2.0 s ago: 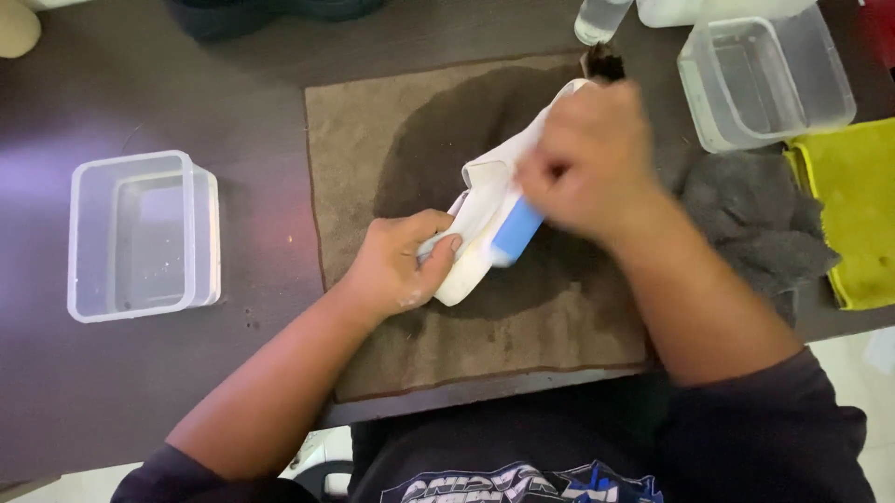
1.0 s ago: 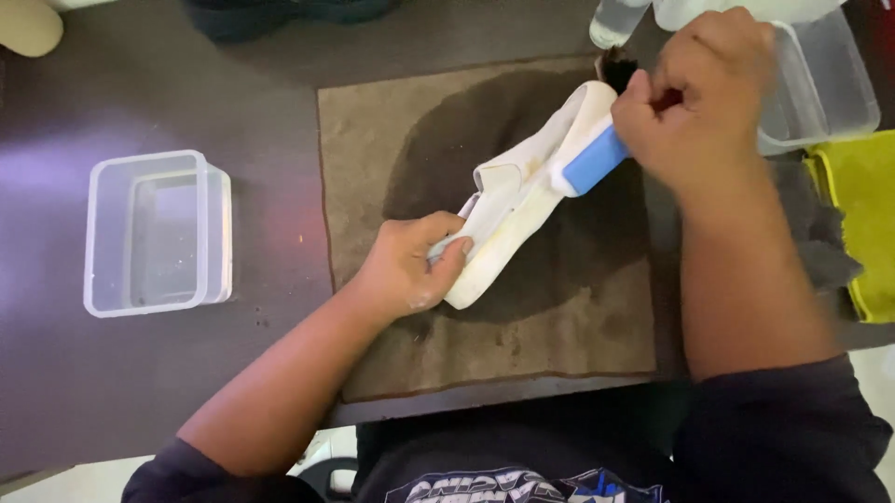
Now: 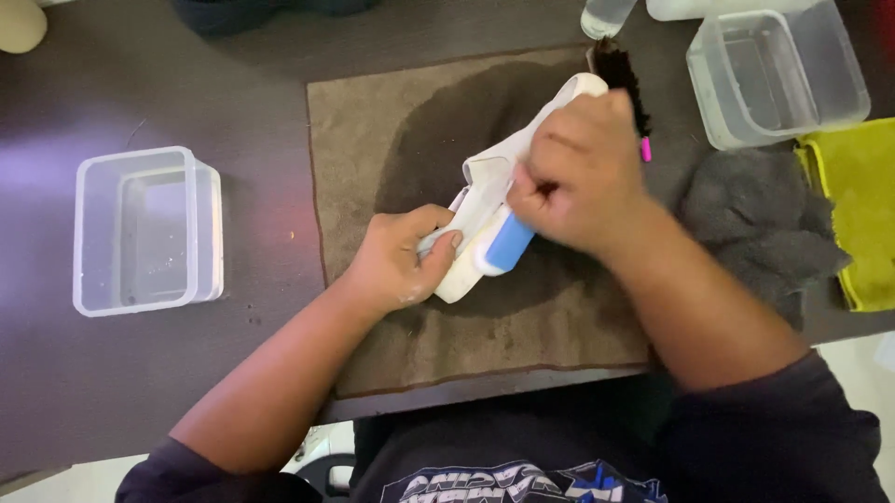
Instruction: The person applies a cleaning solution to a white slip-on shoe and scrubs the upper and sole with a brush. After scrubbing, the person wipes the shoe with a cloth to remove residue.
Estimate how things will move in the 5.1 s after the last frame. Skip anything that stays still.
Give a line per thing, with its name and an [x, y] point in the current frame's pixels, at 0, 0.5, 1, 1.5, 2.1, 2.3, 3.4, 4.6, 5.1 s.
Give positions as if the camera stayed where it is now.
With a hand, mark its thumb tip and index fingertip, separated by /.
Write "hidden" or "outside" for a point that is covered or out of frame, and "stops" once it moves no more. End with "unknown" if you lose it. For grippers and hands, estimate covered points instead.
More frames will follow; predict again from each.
blue and white scrub brush: [510, 240] [537, 195] [576, 154] [545, 177] [542, 194] [556, 170] [566, 166] [570, 167] [560, 177]
right hand: [534, 149]/[558, 168] [563, 116]/[584, 137] [607, 86]/[633, 105] [580, 120]/[606, 138] [573, 121]/[603, 135] [589, 111]/[616, 131] [594, 99]/[620, 121] [603, 100]/[632, 127] [589, 93]/[615, 129]

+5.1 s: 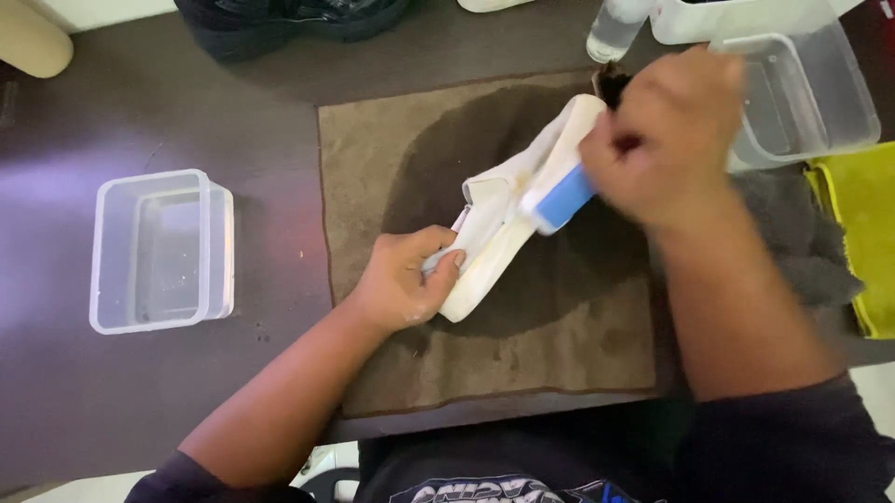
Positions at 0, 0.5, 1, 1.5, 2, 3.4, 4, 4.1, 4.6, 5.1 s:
blue and white scrub brush: [565, 198] [512, 262] [511, 268] [568, 195] [573, 178] [530, 238] [538, 221] [502, 283] [529, 245] [562, 196]
right hand: [593, 117]/[620, 152] [537, 179]/[568, 205] [523, 176]/[551, 202] [610, 117]/[637, 140] [612, 116]/[639, 133] [559, 152]/[583, 166] [570, 153]/[591, 177] [522, 191]/[551, 215] [559, 166]/[580, 177] [591, 128]/[618, 145]

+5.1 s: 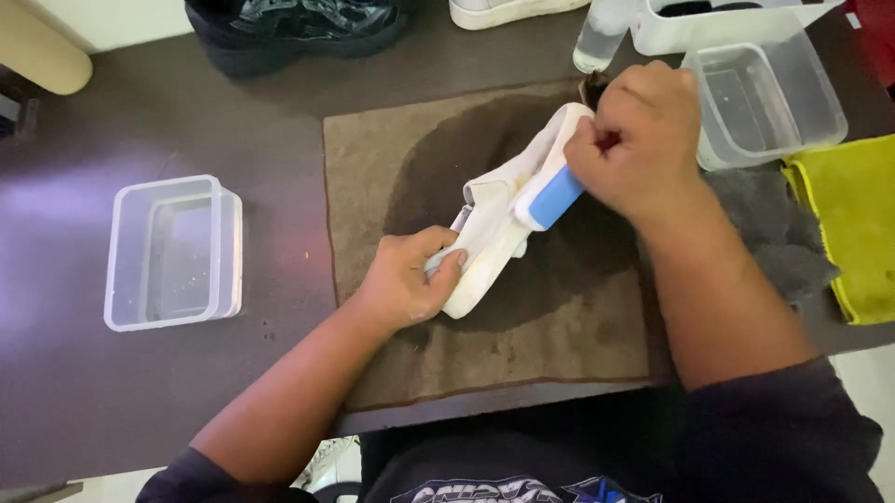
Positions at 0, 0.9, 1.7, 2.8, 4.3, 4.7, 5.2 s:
blue and white scrub brush: [554, 197] [496, 277] [507, 260] [546, 220] stops
right hand: [578, 135]/[603, 149] [512, 200]/[539, 222] [525, 184]/[555, 204] [575, 144]/[603, 175] stops

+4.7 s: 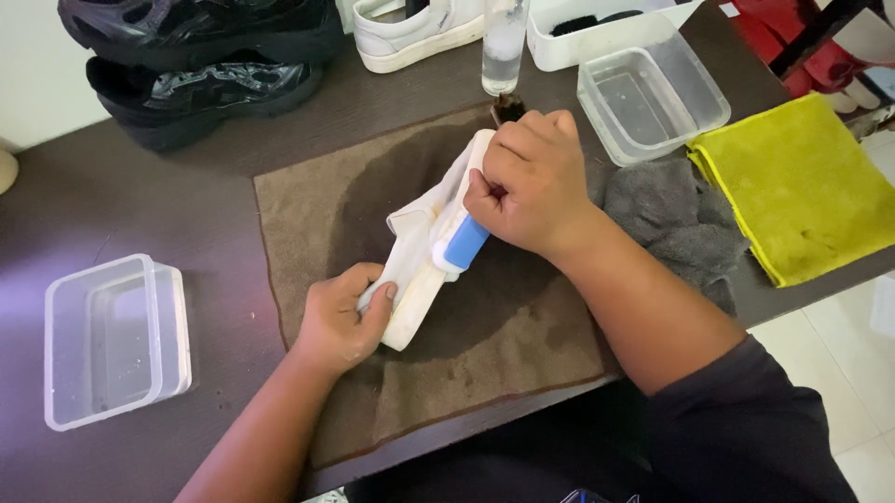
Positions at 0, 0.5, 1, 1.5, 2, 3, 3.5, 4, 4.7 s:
blue and white scrub brush: [466, 240] [466, 240] [481, 219] [481, 209] [478, 202] [430, 296] [445, 272] [463, 231] [429, 299]
right hand: [474, 165]/[504, 193] [475, 166]/[507, 193] [495, 146]/[526, 171] [496, 139]/[520, 153] [486, 141]/[511, 152] [432, 212]/[463, 230] [450, 192]/[478, 212] [471, 162]/[498, 179] [427, 217]/[456, 235]

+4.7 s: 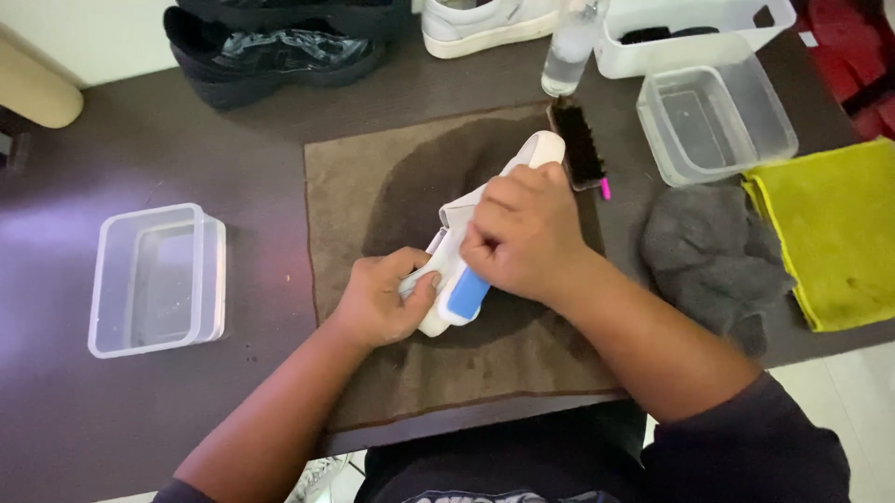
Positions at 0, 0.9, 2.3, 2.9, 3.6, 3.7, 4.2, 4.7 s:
blue and white scrub brush: [468, 292] [475, 291] [499, 240] [511, 229] [507, 237] [513, 225] [488, 260] [471, 303]
right hand: [479, 213]/[505, 234] [487, 210]/[510, 233] [512, 175]/[542, 195] [534, 175]/[558, 193] [523, 173]/[543, 187] [538, 170]/[554, 187] [506, 191]/[531, 213] [476, 223]/[504, 244]

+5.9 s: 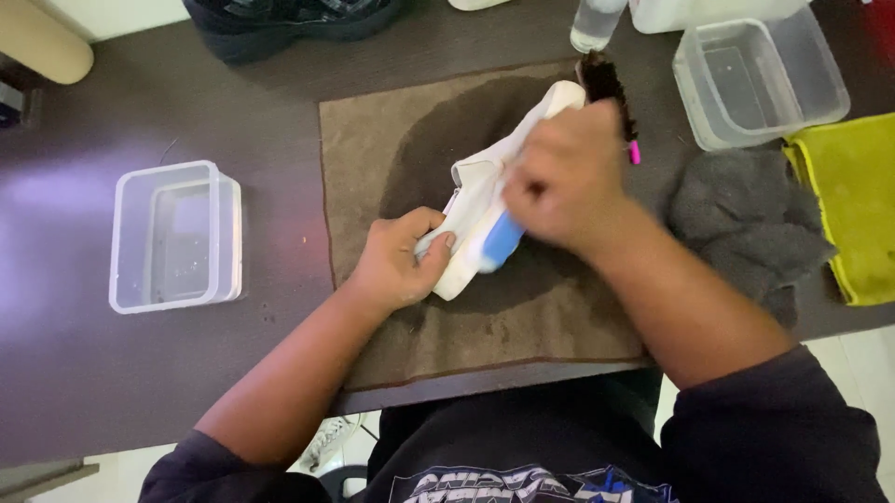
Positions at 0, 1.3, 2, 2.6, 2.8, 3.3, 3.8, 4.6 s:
blue and white scrub brush: [502, 239] [499, 248] [576, 157] [560, 157] [486, 254] [489, 244] [505, 228] [495, 248]
right hand: [529, 156]/[550, 178] [514, 159]/[542, 182] [630, 88]/[665, 114] [592, 89]/[622, 107] [507, 167]/[532, 188] [507, 162]/[532, 180] [524, 151]/[546, 169] [510, 164]/[532, 182]

